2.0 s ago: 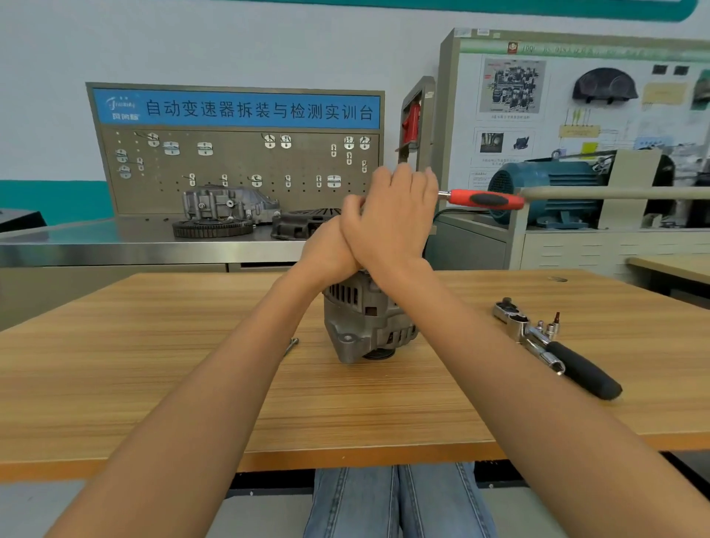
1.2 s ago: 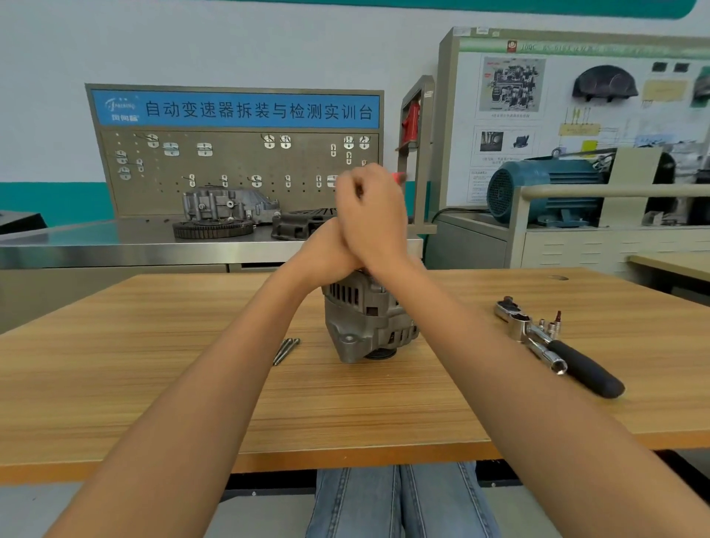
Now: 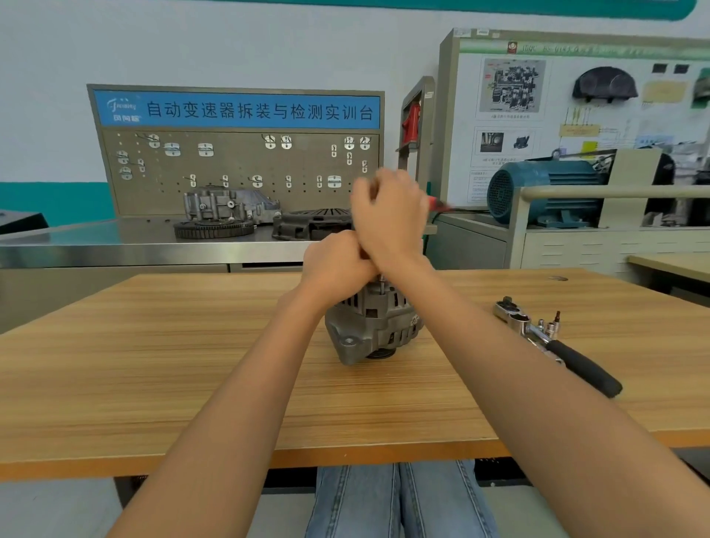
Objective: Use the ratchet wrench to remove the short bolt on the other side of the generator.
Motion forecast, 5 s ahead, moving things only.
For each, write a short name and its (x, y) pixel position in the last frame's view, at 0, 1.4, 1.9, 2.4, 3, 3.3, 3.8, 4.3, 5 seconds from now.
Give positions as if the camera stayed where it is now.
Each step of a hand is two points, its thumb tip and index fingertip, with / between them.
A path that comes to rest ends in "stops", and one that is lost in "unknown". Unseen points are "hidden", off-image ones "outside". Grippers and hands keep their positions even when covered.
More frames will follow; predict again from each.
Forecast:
red-handled ratchet wrench: (433, 204) (446, 198) (347, 192) (442, 200) (357, 193) (445, 196) (440, 193) (435, 189) (442, 195)
left hand: (374, 253)/(364, 267) (378, 255)/(376, 263) (388, 248)/(391, 268) (381, 249)/(380, 250) (383, 260)/(386, 271) (365, 258)/(371, 266) (371, 262)/(376, 283) (373, 267)/(376, 282) (373, 277)/(379, 283)
right hand: (371, 178)/(368, 202) (354, 186)/(377, 188) (380, 152)/(376, 191) (358, 181)/(367, 192) (360, 164)/(357, 191) (351, 189)/(370, 191) (355, 183)/(363, 198) (346, 189)/(359, 199) (354, 197)/(368, 194)

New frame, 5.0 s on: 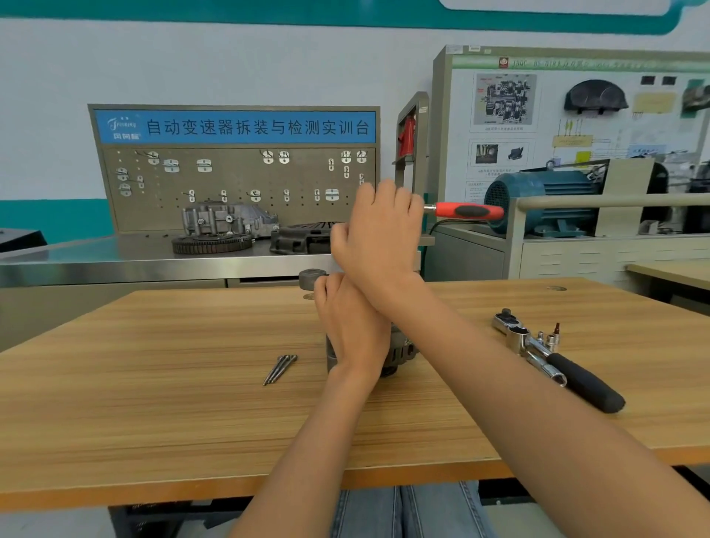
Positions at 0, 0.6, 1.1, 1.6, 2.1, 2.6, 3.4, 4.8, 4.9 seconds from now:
red-handled ratchet wrench: (436, 210) (425, 203) (352, 207) (364, 207) (413, 200) (431, 206) (409, 200) (376, 210) (356, 202)
left hand: (369, 292)/(375, 298) (368, 281)/(375, 292) (372, 266)/(373, 287) (369, 261)/(377, 279) (371, 276)/(375, 293) (366, 288)/(373, 297) (375, 267)/(377, 287) (377, 263)/(378, 285) (380, 263)/(379, 288)
right hand: (348, 214)/(362, 210) (341, 209)/(354, 222) (366, 175)/(359, 206) (363, 179)/(367, 205) (341, 196)/(346, 221) (341, 209)/(348, 220) (356, 178)/(359, 211) (376, 169)/(376, 202) (386, 168)/(388, 198)

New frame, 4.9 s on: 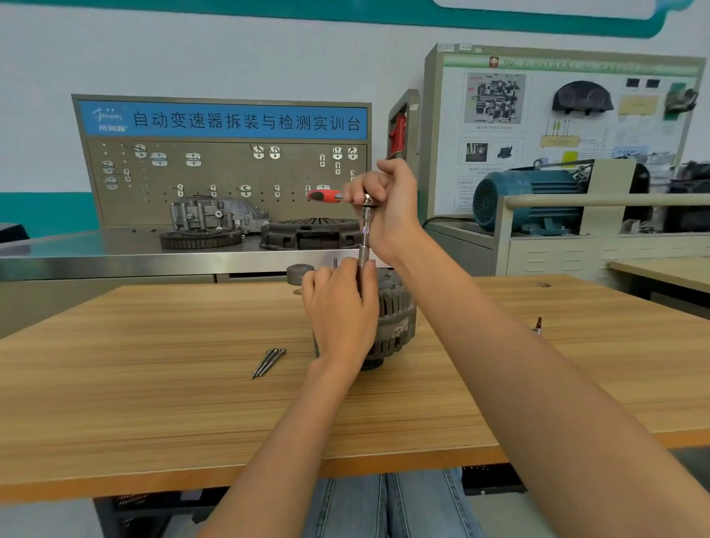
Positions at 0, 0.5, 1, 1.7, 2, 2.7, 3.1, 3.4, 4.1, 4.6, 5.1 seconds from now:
red-handled ratchet wrench: (343, 197) (404, 200) (426, 206) (428, 207) (341, 195) (446, 246) (368, 249) (340, 201) (420, 200) (332, 198) (429, 207)
left hand: (366, 258)/(366, 283) (364, 265)/(363, 283) (354, 281)/(362, 292) (357, 279)/(361, 292) (367, 259)/(366, 284) (372, 269)/(370, 283) (367, 264)/(363, 287) (360, 261)/(364, 280) (360, 286)/(365, 292) (365, 259)/(366, 282) (357, 282)/(363, 293)
right hand: (373, 164)/(374, 193) (347, 177)/(347, 207) (340, 213)/(352, 207) (345, 207)/(351, 208) (374, 160)/(368, 196) (386, 208)/(389, 208) (370, 178)/(367, 206) (350, 171)/(347, 196) (337, 200)/(344, 200) (367, 162)/(366, 197) (353, 206)/(360, 202)

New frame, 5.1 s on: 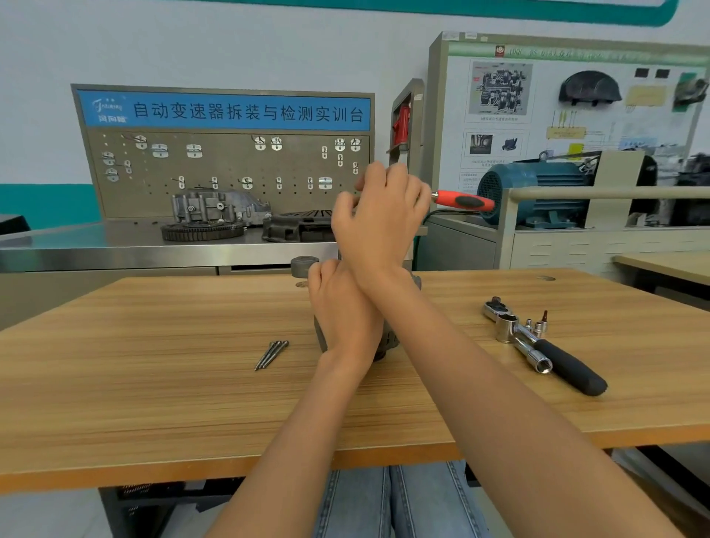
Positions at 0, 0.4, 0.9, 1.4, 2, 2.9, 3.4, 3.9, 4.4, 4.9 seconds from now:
red-handled ratchet wrench: (436, 196) (375, 191) (440, 197) (340, 187) (344, 188) (352, 189) (424, 188) (346, 187) (439, 194) (413, 187)
left hand: (362, 274)/(368, 284) (372, 253)/(374, 272) (363, 274)/(371, 284) (370, 250)/(371, 274) (374, 258)/(372, 276) (369, 250)/(370, 272) (366, 270)/(368, 282) (372, 252)/(369, 271) (365, 269)/(370, 281) (369, 260)/(371, 275)
right hand: (359, 195)/(365, 191) (376, 167)/(363, 186) (356, 196)/(364, 192) (373, 151)/(373, 183) (374, 155)/(365, 186) (382, 153)/(362, 184) (350, 174)/(350, 196) (370, 158)/(359, 184) (349, 201)/(363, 191) (363, 160)/(362, 192)

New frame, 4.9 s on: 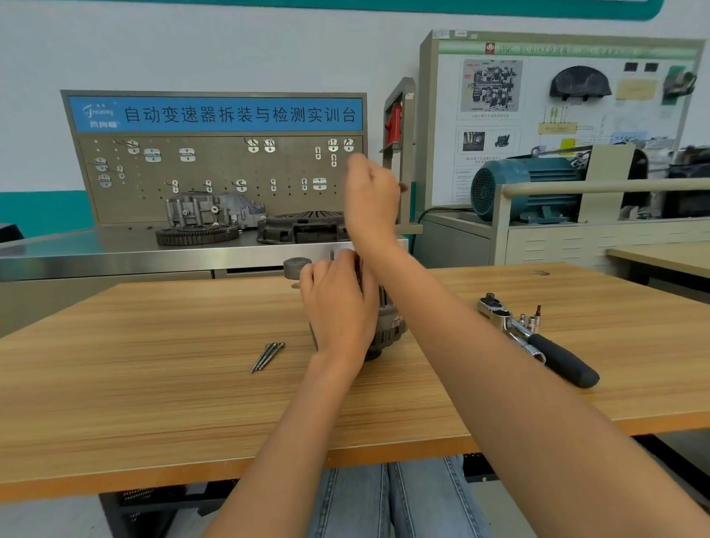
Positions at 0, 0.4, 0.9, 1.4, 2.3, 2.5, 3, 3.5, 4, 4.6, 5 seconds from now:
red-handled ratchet wrench: (402, 186) (323, 189) (426, 191) (403, 188) (418, 186) (402, 186) (429, 193) (343, 188) (334, 188) (401, 186) (415, 189)
left hand: (362, 260)/(363, 275) (365, 251)/(364, 270) (361, 267)/(363, 271) (359, 255)/(363, 272) (360, 269)/(363, 285) (361, 255)/(364, 273) (354, 282)/(362, 286) (358, 260)/(360, 276) (366, 252)/(364, 274) (363, 259)/(363, 275) (353, 275)/(360, 286)
right hand: (352, 161)/(351, 192) (358, 158)/(371, 185) (333, 204)/(347, 193) (348, 160)/(352, 193) (330, 191)/(342, 193) (347, 155)/(349, 190) (340, 191)/(350, 194) (356, 160)/(344, 187) (364, 154)/(363, 181) (345, 161)/(345, 190) (339, 186)/(340, 198)

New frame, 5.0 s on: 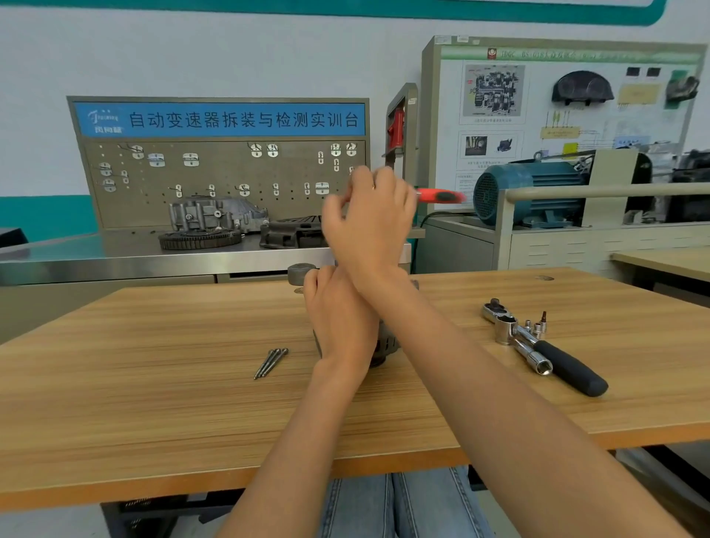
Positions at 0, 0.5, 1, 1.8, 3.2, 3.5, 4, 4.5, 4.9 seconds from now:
red-handled ratchet wrench: (420, 195) (337, 193) (424, 196) (419, 192) (437, 197) (368, 252) (417, 185) (340, 193) (430, 193)
left hand: (357, 281)/(365, 292) (372, 258)/(368, 278) (367, 270)/(369, 283) (362, 278)/(368, 289) (357, 290)/(366, 297) (372, 262)/(369, 278) (349, 286)/(349, 265) (369, 256)/(367, 277) (359, 281)/(368, 287)
right hand: (343, 192)/(345, 204) (375, 160)/(375, 183) (351, 177)/(353, 203) (341, 180)/(342, 203) (349, 205)/(359, 202) (354, 167)/(362, 195) (324, 205)/(332, 206) (360, 160)/(359, 190) (340, 200)/(347, 198)

